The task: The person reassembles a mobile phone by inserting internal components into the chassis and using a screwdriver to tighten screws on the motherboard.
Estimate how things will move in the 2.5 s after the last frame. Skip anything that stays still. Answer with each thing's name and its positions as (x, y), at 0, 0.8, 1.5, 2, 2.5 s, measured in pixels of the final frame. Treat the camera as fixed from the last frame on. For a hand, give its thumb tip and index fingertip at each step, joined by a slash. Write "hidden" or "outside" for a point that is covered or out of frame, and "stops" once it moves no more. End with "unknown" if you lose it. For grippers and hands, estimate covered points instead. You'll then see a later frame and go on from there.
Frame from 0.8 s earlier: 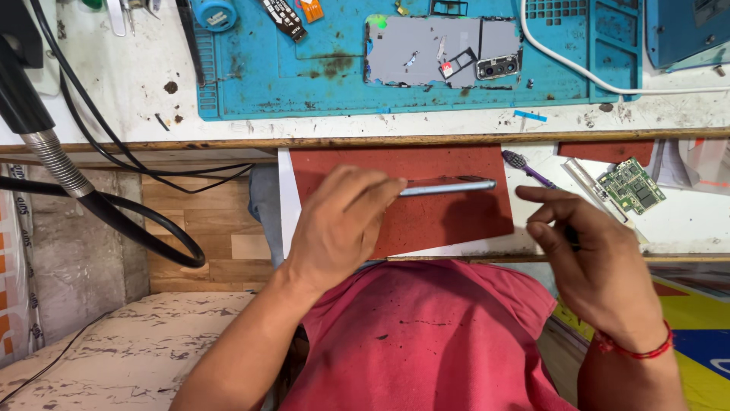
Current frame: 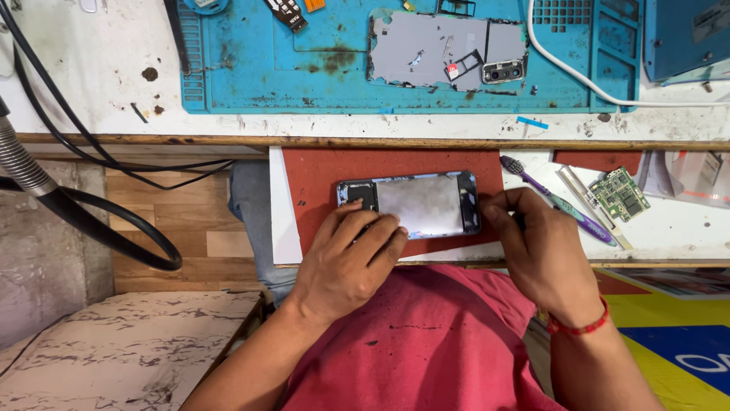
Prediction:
left hand: (394, 245)/(402, 231) (392, 237)/(395, 227) (393, 236)/(391, 227) (398, 243)/(393, 228) (497, 321)/(490, 296)
right hand: (493, 211)/(494, 208) (468, 227)/(475, 222) (476, 238)/(460, 215) (478, 230)/(464, 213) (646, 279)/(649, 278)

